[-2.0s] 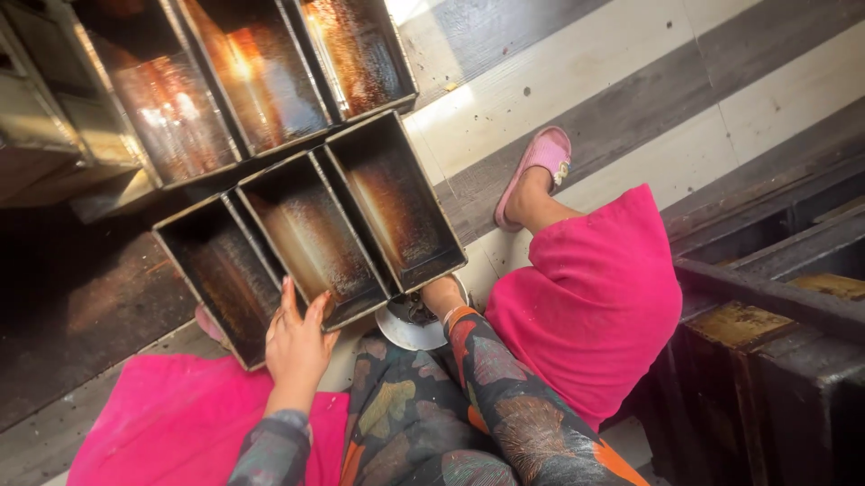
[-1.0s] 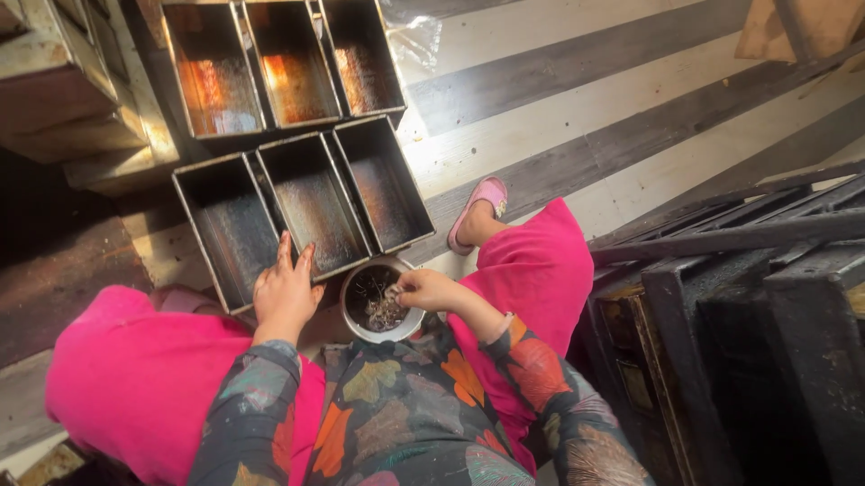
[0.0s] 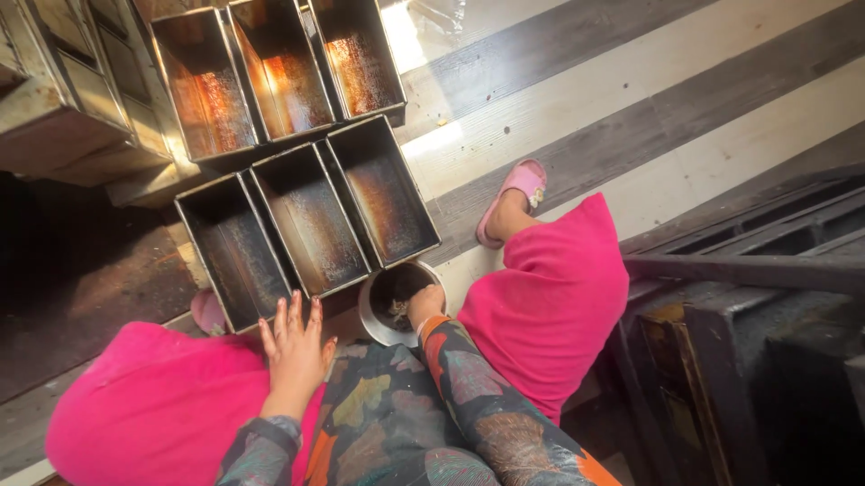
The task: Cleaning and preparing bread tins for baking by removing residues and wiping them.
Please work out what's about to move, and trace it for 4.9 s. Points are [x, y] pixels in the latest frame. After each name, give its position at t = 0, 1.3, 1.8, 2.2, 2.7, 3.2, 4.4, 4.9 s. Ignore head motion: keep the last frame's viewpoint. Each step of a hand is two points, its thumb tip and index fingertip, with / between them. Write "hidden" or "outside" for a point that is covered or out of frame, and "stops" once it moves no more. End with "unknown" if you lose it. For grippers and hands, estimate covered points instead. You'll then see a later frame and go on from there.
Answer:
dark three-compartment bread tin: [309, 223] [322, 226] [340, 231] [349, 229] [359, 235] [362, 234] [363, 242] [367, 245]
small greasy wiping rag: [401, 311] [408, 305] [402, 307] [399, 307] [359, 291] [260, 250] [311, 199] [323, 203]
left hand: [334, 341]/[315, 297] [244, 303]/[235, 297] [279, 317]/[266, 316] [287, 311]/[273, 319] [291, 310]/[285, 307] [298, 312]/[289, 310] [297, 313]/[288, 308] [296, 313]/[278, 303]
right hand: [417, 304]/[420, 301] [410, 304]/[412, 292] [399, 287]/[409, 290] [401, 309]/[408, 294] [371, 296]/[368, 279] [263, 246]/[265, 239] [317, 206]/[321, 189] [321, 205]/[326, 197]

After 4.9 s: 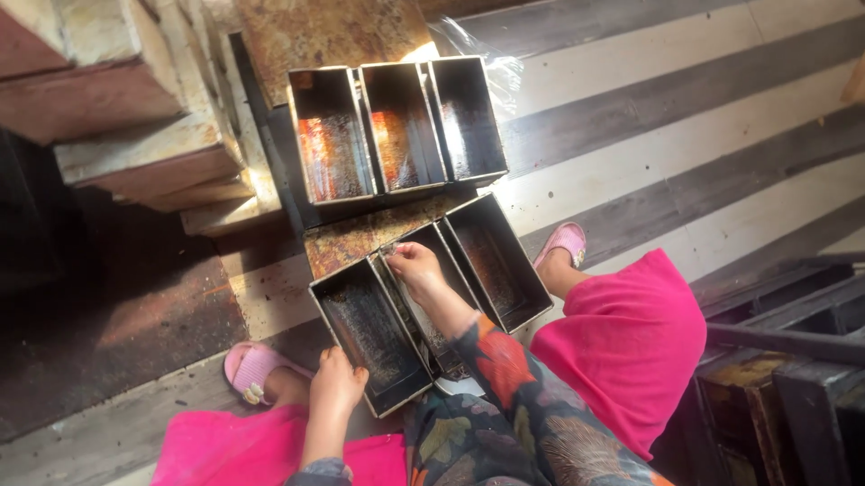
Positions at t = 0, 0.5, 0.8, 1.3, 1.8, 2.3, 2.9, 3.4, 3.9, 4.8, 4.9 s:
dark three-compartment bread tin: [432, 300] [429, 301] [428, 297] [430, 300] [424, 320] [412, 329] [408, 329] [407, 329] [408, 323] [413, 320] [417, 324]
small greasy wiping rag: [391, 254] [399, 249] [401, 249] [405, 248] [403, 262] [467, 258] [444, 251] [457, 244] [449, 249] [482, 233] [489, 244]
left hand: [361, 367]/[341, 355] [357, 367]/[337, 355] [356, 366]/[336, 353] [357, 365]/[336, 353] [347, 374]/[329, 359] [324, 360]/[293, 340] [324, 353]/[294, 335] [321, 357]/[293, 338] [324, 355]/[291, 337] [326, 350]/[295, 329] [328, 349]/[298, 327]
right hand: [390, 256]/[394, 248] [400, 247]/[402, 241] [412, 238]/[412, 233] [414, 233]/[416, 228] [411, 258]/[408, 255] [473, 257]/[468, 249] [442, 252]/[444, 249] [452, 242]/[452, 237] [454, 238]/[456, 237] [493, 232]/[485, 227] [507, 241]/[496, 235]

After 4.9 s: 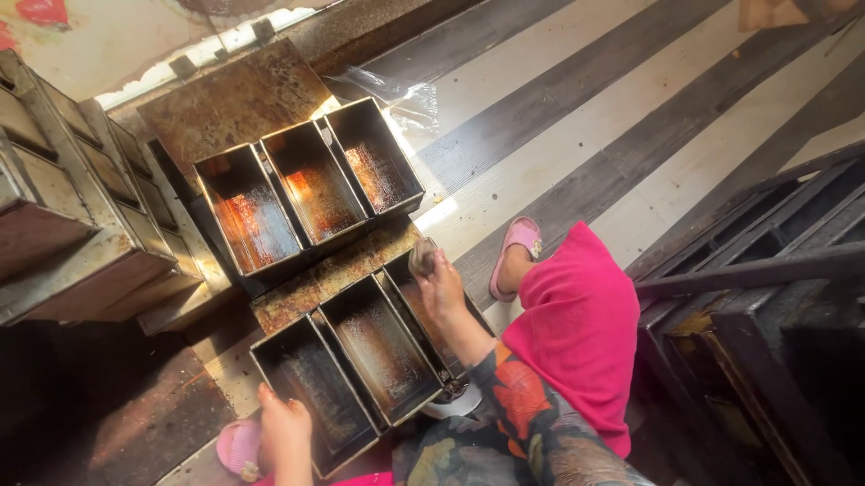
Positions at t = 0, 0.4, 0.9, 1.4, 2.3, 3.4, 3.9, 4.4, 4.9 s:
dark three-compartment bread tin: [377, 351] [371, 360] [362, 359] [368, 361] [372, 357] [370, 358] [368, 358] [367, 357] [381, 362]
small greasy wiping rag: [422, 257] [397, 287] [413, 338] [378, 288] hidden hidden hidden hidden hidden
left hand: [290, 400]/[257, 386] [345, 365]/[289, 353] [344, 367]/[300, 351] [348, 363]/[308, 347] [344, 358]/[313, 344] [342, 360]/[309, 346] [334, 357]/[305, 346] [333, 358]/[307, 347] [344, 357]/[323, 338]
right hand: [437, 250]/[427, 246] [399, 285]/[396, 276] [413, 350]/[402, 342] [360, 292]/[385, 287] [469, 368]/[461, 371] [470, 374]/[456, 374] [478, 356]/[476, 355] [434, 289]/[435, 284] [492, 336]/[494, 333]

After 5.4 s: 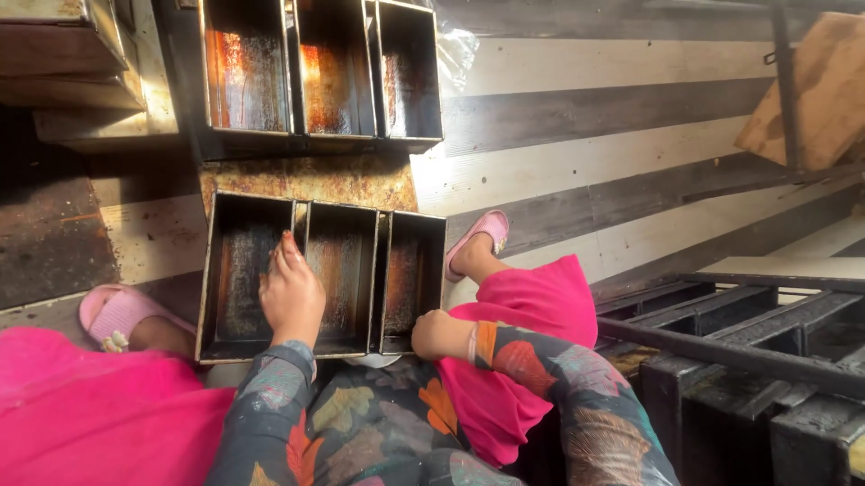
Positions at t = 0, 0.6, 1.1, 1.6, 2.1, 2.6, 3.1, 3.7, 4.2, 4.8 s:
dark three-compartment bread tin: [335, 281] [339, 262] [341, 257] [338, 255] [343, 255] [345, 245] [346, 247] [340, 251] stops
small greasy wiping rag: hidden hidden [371, 279] [359, 228] hidden hidden hidden hidden hidden hidden
left hand: [299, 258]/[283, 232] [236, 265]/[177, 238] [227, 278]/[209, 248] [230, 279]/[213, 248] [231, 275]/[215, 244] [233, 272]/[210, 239] [234, 274]/[209, 241] stops
right hand: [434, 346]/[432, 343] [404, 266]/[383, 263] [379, 298]/[383, 292] [379, 263]/[384, 252] [366, 228]/[373, 226] [342, 307]/[352, 301] [337, 304]/[342, 300] [374, 306]/[373, 306] [367, 302]/[353, 305] [284, 293]/[307, 257]

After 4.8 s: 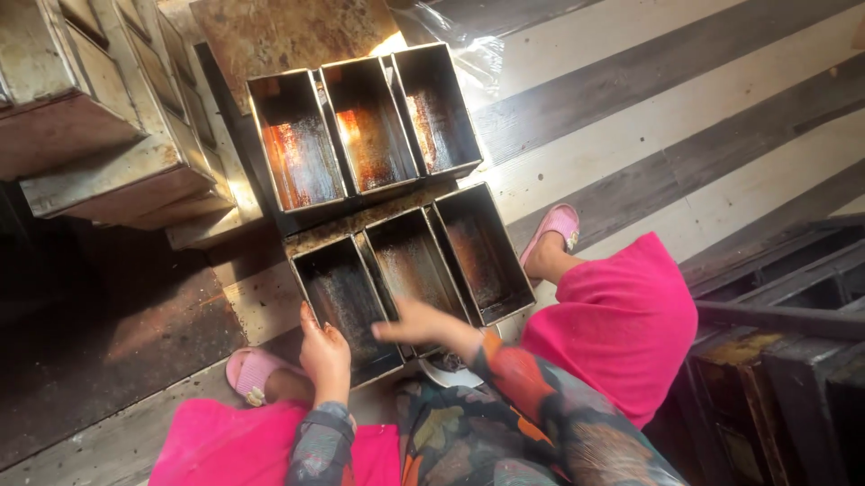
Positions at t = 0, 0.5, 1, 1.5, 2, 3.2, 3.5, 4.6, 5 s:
dark three-compartment bread tin: [412, 281] [418, 279] [424, 281] [421, 286] [422, 294] [439, 281] stops
left hand: [328, 323]/[302, 300] [333, 319]/[307, 296] [339, 321]/[318, 296] [348, 326]/[328, 302] [349, 328]/[330, 303] [354, 322]/[341, 309] [350, 324]/[337, 311] [352, 320]/[339, 307] [351, 317]/[337, 304]
right hand: [374, 332]/[387, 294] [356, 241]/[364, 233] [416, 321]/[404, 311] [414, 321]/[410, 312] [414, 308]/[409, 294] [394, 375]/[392, 372] [399, 377]/[395, 375] [427, 350]/[427, 346] [429, 355]/[428, 349]

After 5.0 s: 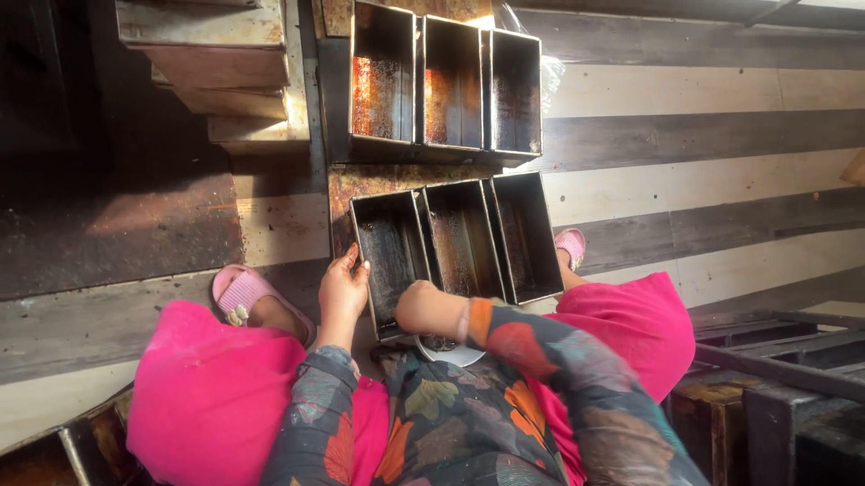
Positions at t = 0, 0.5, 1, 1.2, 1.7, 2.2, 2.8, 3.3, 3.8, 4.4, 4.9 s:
dark three-compartment bread tin: [461, 250] [472, 250] [481, 253] [470, 258] [463, 259] [457, 254] [463, 251] [467, 255] [464, 258] [464, 259] [454, 259]
small greasy wiping rag: hidden [377, 220] [389, 284] [395, 310] hidden hidden hidden [382, 227] hidden hidden hidden
left hand: [365, 260]/[354, 244] [381, 263]/[371, 246] [392, 261]/[381, 243] [384, 271]/[374, 248] [369, 268]/[363, 250] [360, 268]/[349, 249] [365, 268]/[356, 248] [371, 272]/[362, 252] [371, 270]/[360, 251] [368, 271]/[356, 250] [358, 269]/[346, 248]
right hand: [423, 323]/[421, 319] [380, 215]/[368, 215] [401, 258]/[381, 294] [395, 256]/[374, 292] [372, 294]/[359, 307] [380, 340]/[382, 339] [368, 237]/[361, 227] [387, 262]/[387, 259] [400, 313]/[398, 312] [389, 308]/[391, 308] [381, 320]/[377, 319]

